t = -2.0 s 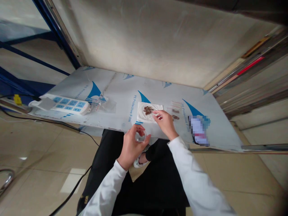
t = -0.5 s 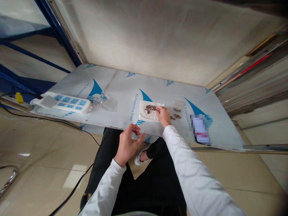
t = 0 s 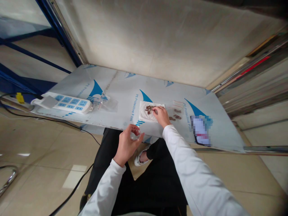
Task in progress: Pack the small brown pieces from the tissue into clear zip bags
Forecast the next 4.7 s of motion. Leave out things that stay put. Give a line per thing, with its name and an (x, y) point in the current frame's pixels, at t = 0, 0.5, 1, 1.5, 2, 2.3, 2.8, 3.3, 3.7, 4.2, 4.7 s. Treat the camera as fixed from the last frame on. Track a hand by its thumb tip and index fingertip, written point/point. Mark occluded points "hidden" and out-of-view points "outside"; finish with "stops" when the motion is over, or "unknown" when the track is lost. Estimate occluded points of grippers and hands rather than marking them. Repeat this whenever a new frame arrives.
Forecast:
clear zip bag: (135, 136) (136, 135) (143, 134) (149, 140) (149, 135) (147, 133) (145, 132) (146, 136) (147, 139) (147, 139) (150, 133)
bunch of small brown pieces: (153, 109) (155, 108) (145, 130) (143, 149) (146, 143) (144, 139) (142, 138) (143, 140) (144, 143) (146, 147) (144, 146)
left hand: (142, 134)/(139, 131) (143, 133)/(139, 130) (147, 134)/(147, 128) (146, 135)/(145, 130) (147, 133)/(146, 133) (144, 132)/(144, 132) (142, 131)/(142, 131) (144, 133)/(145, 131) (147, 134)/(147, 130) (147, 131)/(148, 128) (151, 144)/(152, 138)
right hand: (154, 111)/(152, 110) (155, 110)/(153, 109) (146, 133)/(141, 131) (157, 132)/(155, 131) (159, 125)/(155, 122) (157, 110)/(156, 107) (156, 108)/(154, 107) (155, 131)/(152, 127) (154, 133)/(147, 131) (154, 132)/(148, 130) (160, 128)/(161, 125)

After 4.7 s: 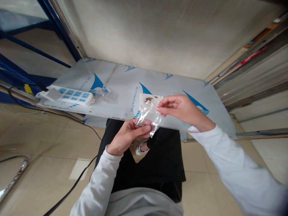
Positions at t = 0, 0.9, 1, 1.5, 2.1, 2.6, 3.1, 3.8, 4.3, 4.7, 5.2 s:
clear zip bag: (149, 116) (152, 116) (151, 118) (150, 120) (154, 121) (155, 121) (154, 122) (149, 113) (149, 110) (148, 110) (150, 116)
bunch of small brown pieces: (144, 125) (146, 122) (147, 123) (143, 121) (145, 121) (146, 123) (145, 121) (143, 117) (143, 118) (142, 117) (145, 119)
left hand: (150, 126)/(151, 123) (151, 127)/(151, 122) (153, 126)/(151, 123) (151, 123)/(149, 123) (153, 125)/(152, 124) (157, 129)/(154, 123) (155, 125)/(152, 123) (149, 121)/(148, 120) (146, 120)/(144, 118) (145, 119)/(144, 119) (150, 122)/(147, 124)
right hand: (157, 111)/(159, 109) (164, 115)/(160, 116) (161, 118)/(158, 118) (157, 118)/(151, 114) (158, 125)/(151, 120) (160, 130)/(155, 126) (156, 129)/(153, 126) (172, 105)/(171, 105) (161, 102)/(161, 102) (158, 100)/(157, 100) (162, 113)/(159, 116)

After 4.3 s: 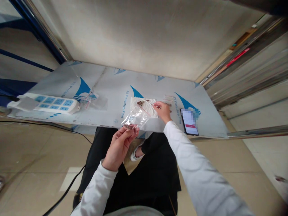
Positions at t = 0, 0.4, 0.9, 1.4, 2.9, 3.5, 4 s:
clear zip bag: (137, 118) (135, 118) (135, 127) (137, 127) (140, 130) (130, 121) (145, 131)
bunch of small brown pieces: (131, 127) (130, 126) (132, 130) (133, 131) (136, 133) (127, 129) (143, 138)
left hand: (134, 130)/(133, 128) (133, 130)/(132, 129) (137, 134)/(134, 136) (136, 135)/(134, 137) (136, 130)/(140, 130) (124, 125)/(125, 123) (138, 128)/(138, 123)
right hand: (153, 106)/(153, 105) (147, 106)/(146, 106) (150, 123)/(148, 125) (149, 127)/(147, 126) (142, 134)/(141, 131) (145, 105)/(145, 106) (147, 127)/(144, 124)

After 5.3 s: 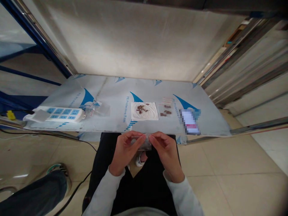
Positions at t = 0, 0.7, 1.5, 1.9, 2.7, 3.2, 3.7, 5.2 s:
clear zip bag: (144, 142) (157, 132) (162, 116) (164, 109) stops
clear zip bag: (102, 109) (102, 109) (122, 118) (128, 126) (140, 137) (130, 132) (130, 127) (128, 121)
bunch of small brown pieces: hidden (157, 139) hidden hidden (163, 113) (163, 113) (163, 113) hidden
bunch of small brown pieces: hidden hidden hidden hidden (138, 110) (140, 110) (143, 109) (147, 110)
left hand: (145, 138)/(144, 138) (121, 119)/(127, 126) (119, 117)/(117, 117) (131, 126)/(129, 122) (146, 140)/(145, 128) (137, 132)/(134, 129) (136, 125)/(134, 122) (136, 118)/(131, 116)
right hand: (149, 138)/(148, 139) (160, 120)/(161, 120) (151, 110)/(149, 103) (137, 126)/(137, 129) (140, 140)/(138, 136) (139, 112)/(140, 110) (144, 110)/(141, 110) (148, 111)/(147, 111)

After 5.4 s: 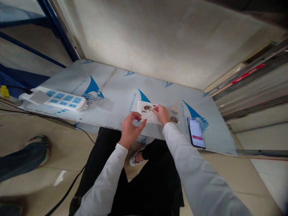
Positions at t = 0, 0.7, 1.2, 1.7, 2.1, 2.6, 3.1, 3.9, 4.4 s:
clear zip bag: (138, 122) (143, 125) (147, 130) (145, 132) (145, 130) (140, 127) (144, 128) (148, 127) (150, 131)
bunch of small brown pieces: (155, 108) (143, 123) (145, 139) (144, 135) (143, 132) (139, 128) (143, 130) (147, 128) (150, 136)
left hand: (145, 121)/(140, 117) (150, 126)/(146, 121) (146, 116)/(145, 118) (146, 122)/(145, 123) (144, 123)/(142, 124) (140, 123)/(140, 122) (145, 124)/(147, 121) (147, 122)/(149, 119) (148, 123)/(148, 124)
right hand: (154, 110)/(154, 109) (143, 126)/(140, 126) (155, 121)/(151, 119) (151, 126)/(151, 126) (155, 117)/(152, 117) (151, 109)/(151, 110) (152, 123)/(152, 123) (157, 128)/(150, 128) (155, 127)/(155, 118)

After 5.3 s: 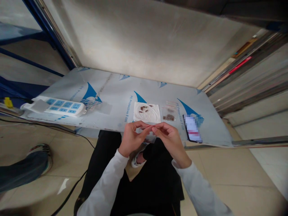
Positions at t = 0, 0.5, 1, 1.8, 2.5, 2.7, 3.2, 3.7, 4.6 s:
clear zip bag: (150, 134) (152, 131) (170, 112) stops
clear zip bag: (104, 108) (104, 108) (102, 109) (123, 118) (139, 130) (139, 130) (135, 132) (129, 133) (137, 136)
bunch of small brown pieces: (149, 135) (151, 136) (170, 116) stops
bunch of small brown pieces: hidden hidden hidden hidden (144, 109) (144, 109) (144, 109) (143, 108) (135, 132)
left hand: (152, 127)/(152, 129) (142, 123)/(148, 127) (108, 111)/(99, 107) (120, 125)/(119, 117) (133, 134)/(133, 134) (142, 141)/(138, 120) (142, 132)/(138, 126) (136, 132)/(133, 125) (140, 136)/(141, 127)
right hand: (153, 127)/(153, 129) (162, 124)/(160, 125) unknown

